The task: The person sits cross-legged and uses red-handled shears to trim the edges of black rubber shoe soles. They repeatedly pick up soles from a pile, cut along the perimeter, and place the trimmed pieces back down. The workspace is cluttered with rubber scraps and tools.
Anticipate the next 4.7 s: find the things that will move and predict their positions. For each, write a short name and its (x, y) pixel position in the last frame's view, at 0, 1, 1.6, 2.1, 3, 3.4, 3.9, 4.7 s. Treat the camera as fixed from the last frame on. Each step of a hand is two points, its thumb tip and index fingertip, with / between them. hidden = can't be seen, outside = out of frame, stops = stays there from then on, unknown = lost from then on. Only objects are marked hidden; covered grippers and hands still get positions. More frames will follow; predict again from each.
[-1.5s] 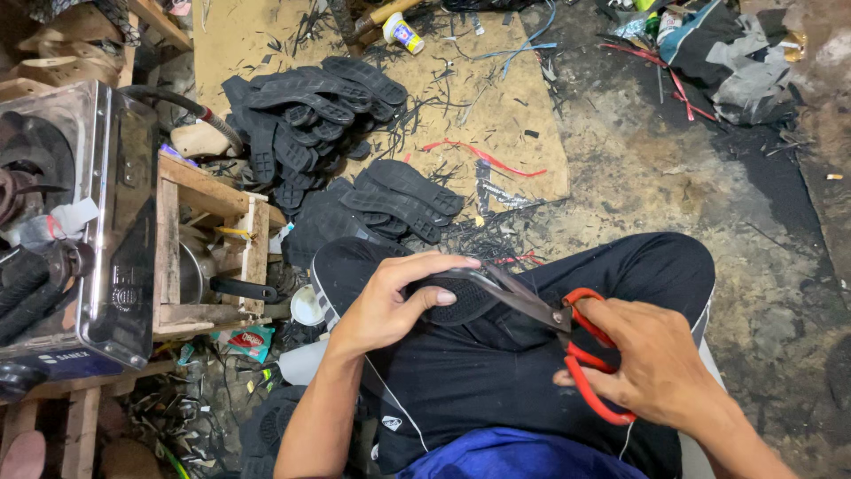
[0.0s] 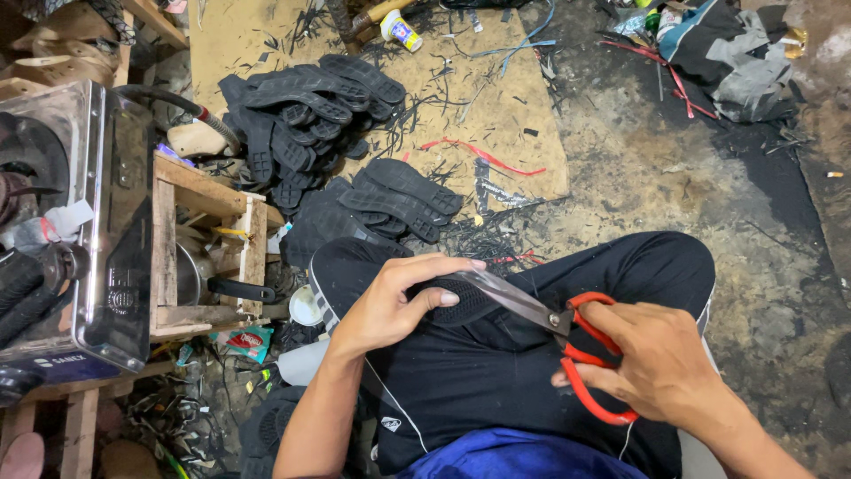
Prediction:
red-handled shears: (558, 322) (539, 331) (534, 338) (568, 291) (534, 311) (516, 305) (517, 316) (513, 319)
black rubber shoe sole: (459, 298) (473, 305) (470, 311) (474, 303) (436, 252) (422, 266) (404, 248) (409, 246)
left hand: (453, 300)/(477, 263) (449, 274)/(439, 249) (451, 285)/(442, 261) (469, 298)/(470, 266) (460, 264)/(445, 228) (464, 283)/(447, 255) (453, 285)/(420, 230) (445, 276)/(417, 233)
right hand: (559, 381)/(580, 316) (531, 381)/(549, 316) (537, 392)/(560, 365) (539, 340)/(556, 318) (517, 350)/(538, 339) (497, 356)/(531, 297) (499, 368)/(527, 304) (498, 372)/(525, 308)

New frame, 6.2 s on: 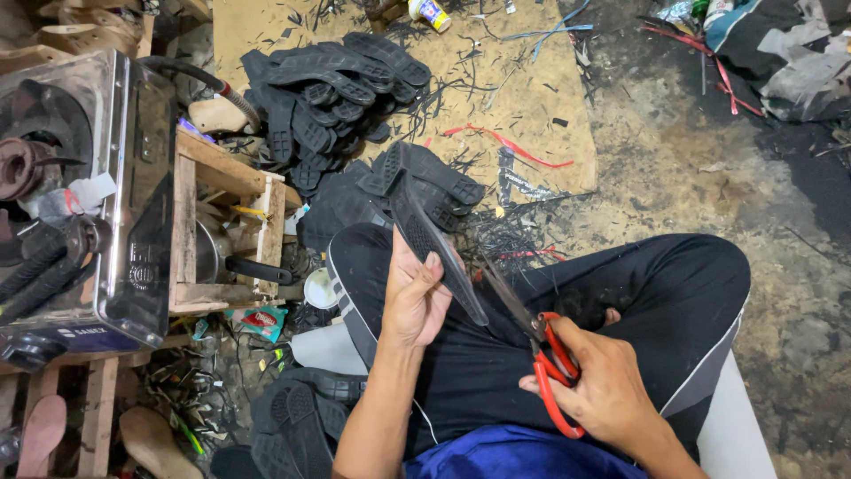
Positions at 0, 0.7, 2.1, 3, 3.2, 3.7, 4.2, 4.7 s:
red-handled shears: (536, 331) (532, 331) (530, 335) (554, 325) (571, 312) (586, 291) (607, 261) (618, 245)
black rubber shoe sole: (425, 237) (433, 239) (442, 247) (467, 261) (460, 267) (354, 339) hidden hidden
left hand: (440, 257)/(420, 205) (461, 281)/(435, 215) (466, 278)/(440, 226) (460, 268)/(461, 236) (436, 246)/(444, 220) (331, 350)/(320, 327) (412, 266)/(409, 241) (459, 161)/(469, 153)
right hand: (521, 382)/(542, 320) (517, 382)/(542, 330) (522, 383)/(540, 349) (542, 367)/(552, 357) (558, 347)/(556, 347) (575, 313)/(566, 319) (590, 263)/(585, 272) (601, 235)/(589, 250)

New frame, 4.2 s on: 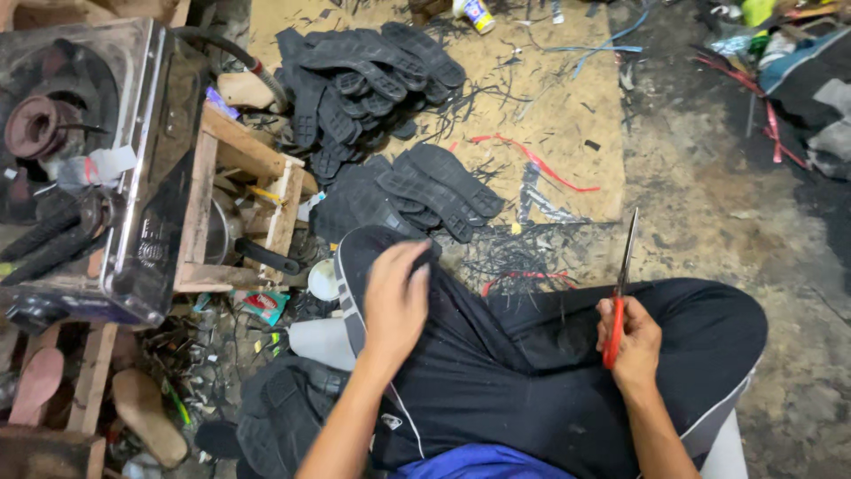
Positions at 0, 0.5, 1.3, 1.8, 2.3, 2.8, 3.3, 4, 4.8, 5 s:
red-handled shears: (620, 293) (633, 280) (559, 352) (542, 352) (544, 360) (544, 352) stops
black rubber shoe sole: (456, 180) (463, 177) (452, 252) (449, 264) (448, 260) (454, 268) (468, 277) (465, 274) (484, 337) (482, 340)
left hand: (421, 271)/(422, 246) (482, 168)/(494, 161) (451, 249)/(428, 208) (448, 257)/(423, 213) (444, 258)/(421, 215) (454, 268)/(437, 219) (468, 281)/(458, 232) (458, 283)/(454, 235) (480, 314)/(467, 248) (477, 317)/(467, 249)
right hand: (601, 293)/(595, 300) (617, 267)/(602, 280) (546, 386)/(570, 349) (526, 392)/(554, 343) (527, 399)/(549, 353) (524, 388)/(554, 359) (525, 385)/(553, 342) (528, 397)/(556, 389) (532, 382)/(552, 361) (531, 387)/(548, 358)

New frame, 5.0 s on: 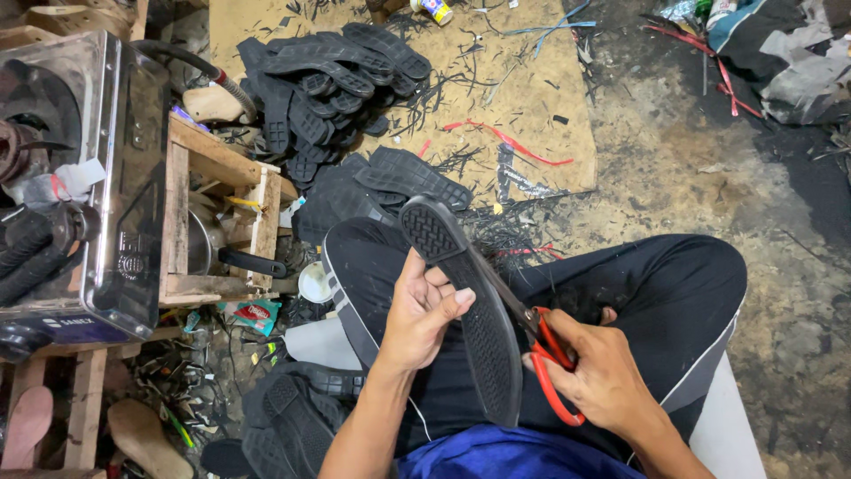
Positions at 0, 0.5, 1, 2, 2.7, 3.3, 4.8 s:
red-handled shears: (532, 323) (538, 318) (532, 297) (565, 324) (610, 298) (571, 295) (547, 306)
black rubber shoe sole: (472, 303) (471, 277) (483, 291) (463, 274) (393, 184) (443, 218) (414, 217)
left hand: (469, 295)/(451, 232) (457, 280)/(452, 239) (481, 297)/(476, 251) (443, 279)/(466, 247) (373, 188)/(343, 173) (456, 256)/(460, 221) (433, 262)/(405, 197)
right hand: (530, 359)/(543, 330) (528, 352)/(559, 346) (512, 348)/(548, 292) (563, 384)/(586, 315) (575, 328)/(603, 321) (549, 327)/(569, 334) (525, 358)/(556, 305)

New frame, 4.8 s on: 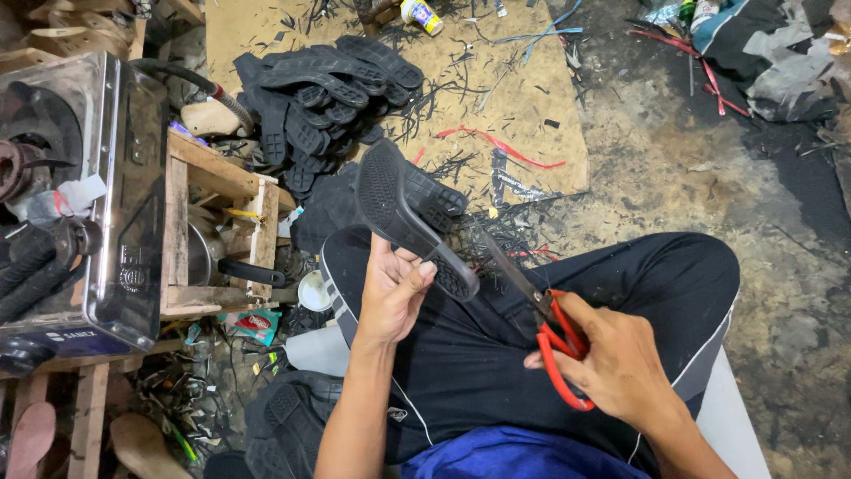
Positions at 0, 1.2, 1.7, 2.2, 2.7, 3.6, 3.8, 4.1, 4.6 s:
red-handled shears: (544, 307) (519, 321) (520, 305) (522, 319) (528, 333) (522, 316) (529, 308) (522, 304) (538, 316)
black rubber shoe sole: (410, 224) (452, 281) (466, 297) (468, 285) (443, 289) (453, 298) (451, 296) (461, 306) (447, 310)
left hand: (430, 267)/(401, 204) (454, 280)/(434, 230) (468, 296)/(455, 248) (477, 309)/(466, 252) (431, 268)/(426, 237) (449, 284)/(444, 254) (444, 282)/(441, 254) (461, 300)/(462, 268) (445, 309)/(453, 280)
right hand: (523, 360)/(553, 306) (521, 359)/(530, 312) (508, 347)/(537, 304) (504, 381)/(526, 358) (519, 391)/(532, 340) (511, 368)/(535, 310) (518, 361)/(539, 314) (509, 365)/(536, 294) (525, 383)/(563, 317)

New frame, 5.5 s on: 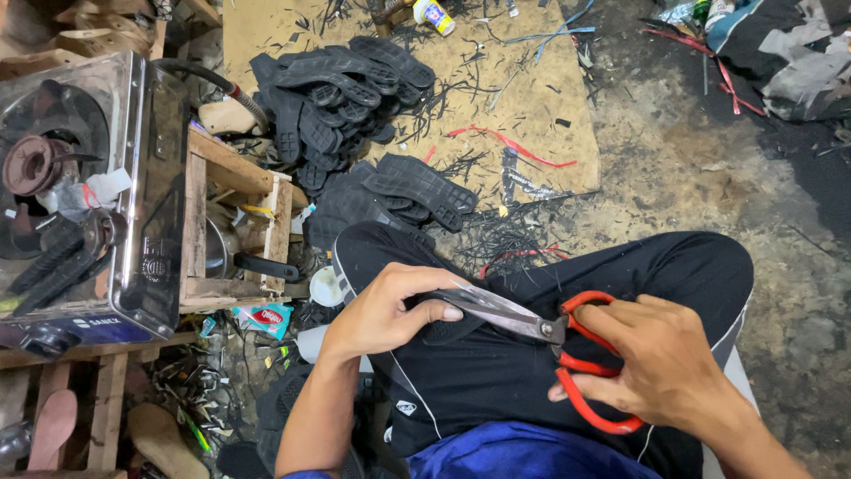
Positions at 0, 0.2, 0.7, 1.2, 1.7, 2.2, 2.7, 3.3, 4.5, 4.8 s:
red-handled shears: (553, 331) (556, 335) (567, 321) (565, 318) (571, 287) (527, 306) (525, 308) (528, 314) (525, 320) (521, 328)
black rubber shoe sole: (452, 314) (452, 314) (457, 309) (459, 292) (378, 207) (424, 263) (431, 268) (430, 264) (416, 252) (412, 252)
left hand: (456, 312)/(468, 288) (453, 315)/(470, 292) (457, 312)/(474, 286) (464, 297)/(473, 278) (437, 249)/(401, 202) (460, 266)/(446, 230) (459, 273)/(447, 241) (453, 273)/(440, 248) (442, 266)/(433, 239) (443, 269)/(437, 247)
right hand: (557, 393)/(573, 311) (560, 404)/(575, 323) (578, 371)/(596, 336) (560, 374)/(586, 334) (561, 328)/(562, 316) (511, 357)/(535, 292) (529, 356)/(511, 325) (528, 348)/(527, 343) (511, 376)/(545, 314) (513, 394)/(534, 334)

